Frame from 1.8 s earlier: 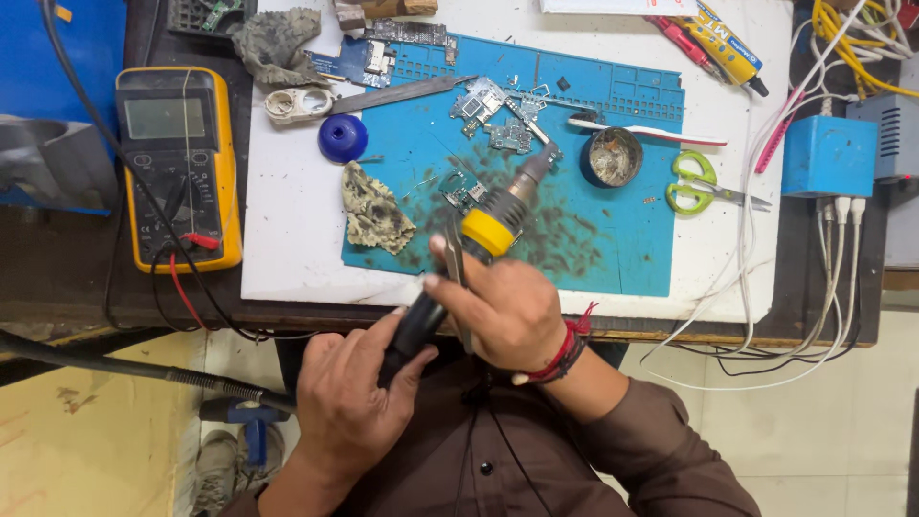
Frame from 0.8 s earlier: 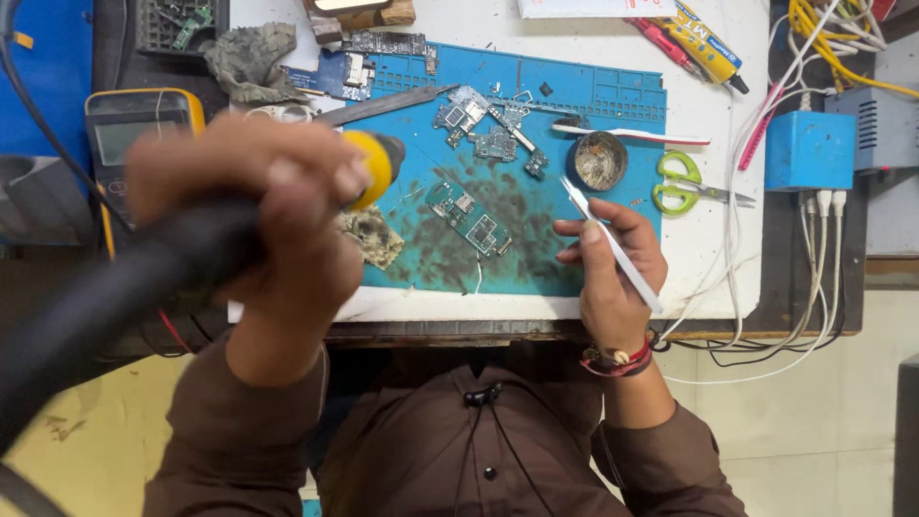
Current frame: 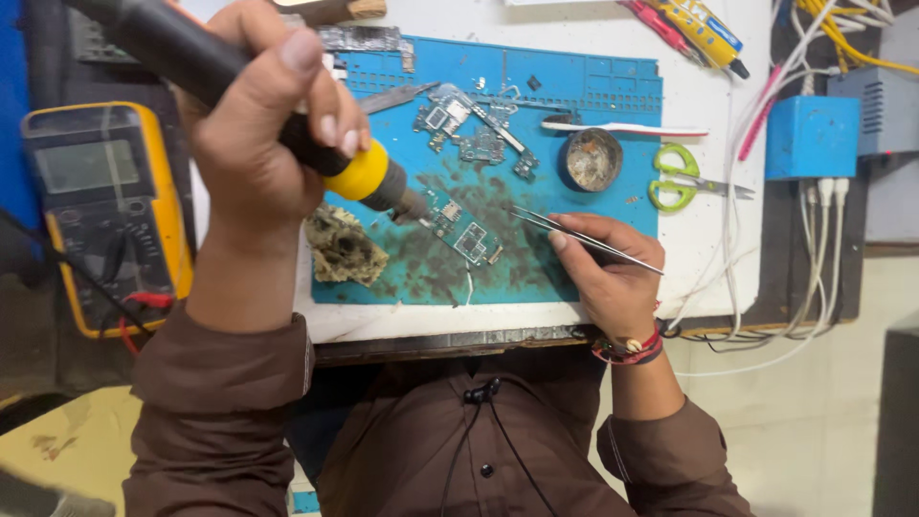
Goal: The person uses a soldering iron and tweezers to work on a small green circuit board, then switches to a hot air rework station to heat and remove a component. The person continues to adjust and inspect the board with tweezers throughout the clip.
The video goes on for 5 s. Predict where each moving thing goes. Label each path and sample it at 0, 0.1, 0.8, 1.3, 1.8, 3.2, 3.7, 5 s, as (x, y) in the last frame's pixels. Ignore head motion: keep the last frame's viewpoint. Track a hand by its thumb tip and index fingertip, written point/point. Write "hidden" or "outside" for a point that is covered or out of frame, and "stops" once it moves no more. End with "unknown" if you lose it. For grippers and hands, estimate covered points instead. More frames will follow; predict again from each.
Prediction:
black and yellow hot air gun: (280, 126) (286, 128) (291, 135) (289, 137) (286, 136) (287, 133) (307, 141) (318, 141)
metal tweezers: (589, 241) (586, 238) (588, 244) (588, 245) (588, 247) (589, 251) (529, 270) (528, 272)
left hand: (293, 33)/(293, 93) (289, 45)/(292, 103) (296, 57)/(297, 102) (296, 56)/(294, 105) (295, 58)/(288, 103) (296, 53)/(293, 103) (330, 67)/(328, 114) (356, 77)/(337, 123)
right hand: (562, 237)/(566, 217) (560, 238)/(564, 219) (559, 239)/(565, 220) (558, 240)/(564, 222) (559, 241)/(563, 223) (558, 244)/(563, 228) (504, 260)/(509, 244) (502, 263)/(512, 244)

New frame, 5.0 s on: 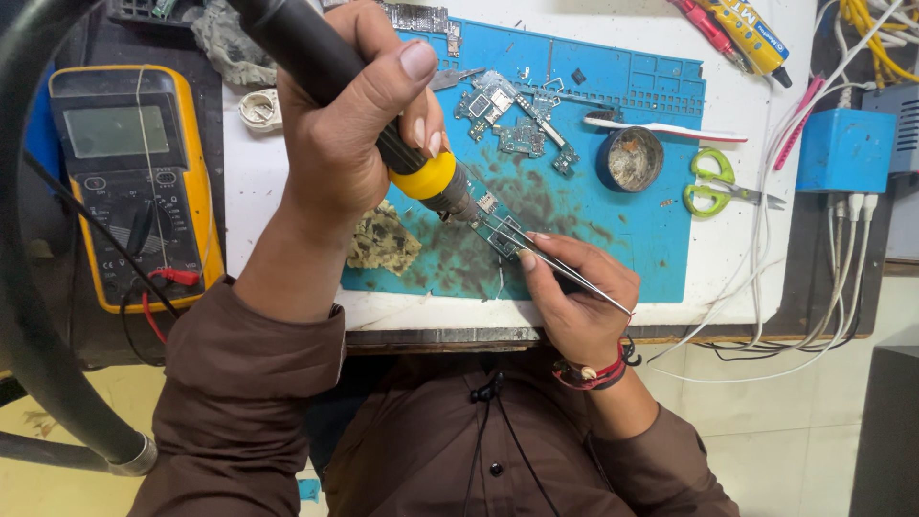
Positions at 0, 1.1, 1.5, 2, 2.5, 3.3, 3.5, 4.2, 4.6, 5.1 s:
left hand: (418, 55)/(391, 102) (440, 102)/(409, 143) stops

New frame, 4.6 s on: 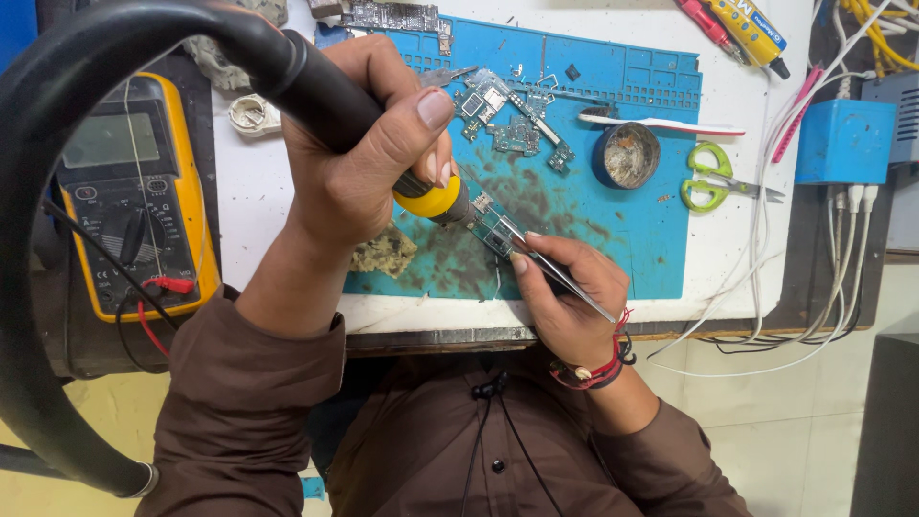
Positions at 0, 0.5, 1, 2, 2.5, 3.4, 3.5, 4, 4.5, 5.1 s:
black and yellow hot air gun: (363, 134) (362, 134) (362, 134) (365, 134) (368, 135) (367, 135) (366, 135) (362, 139) (373, 151) (375, 152)
left hand: (437, 101)/(402, 146) (438, 101)/(401, 146) (436, 100)/(403, 145) (439, 102)/(407, 146) (443, 102)/(407, 146) (439, 104)/(406, 147) (439, 104)/(406, 147) (440, 106)/(405, 150) (447, 118)/(413, 166) (450, 122)/(418, 165)

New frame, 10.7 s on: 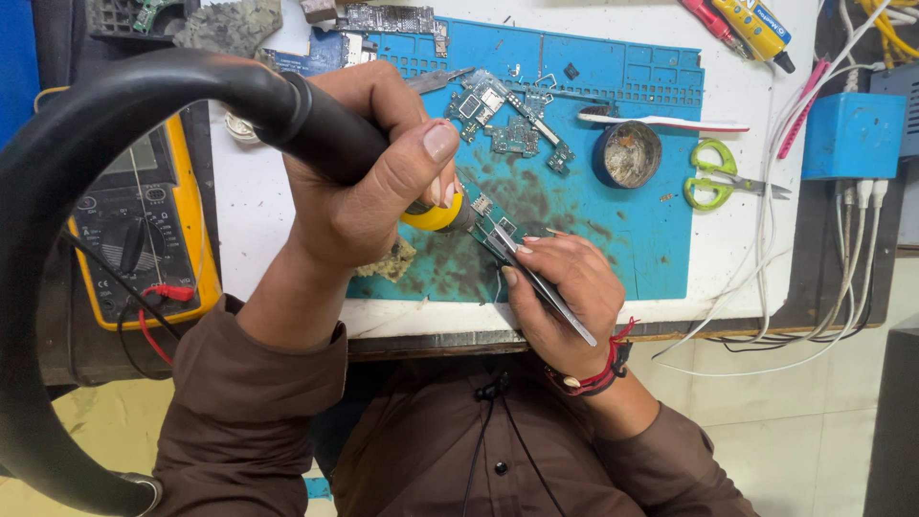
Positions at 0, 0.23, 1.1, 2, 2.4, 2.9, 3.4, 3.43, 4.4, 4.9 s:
black and yellow hot air gun: (368, 159) (367, 160) (358, 166) (372, 174) (413, 120) (400, 136) (389, 139) stops
metal tweezers: hidden (539, 281) (549, 279) (565, 268) (533, 249) (577, 271) (551, 277) stops
left hand: (442, 129)/(410, 175) (442, 130)/(410, 174) (439, 135)/(407, 173) (453, 141)/(418, 186) (509, 103)/(456, 143) (488, 113)/(440, 158) (480, 118)/(432, 157) stops

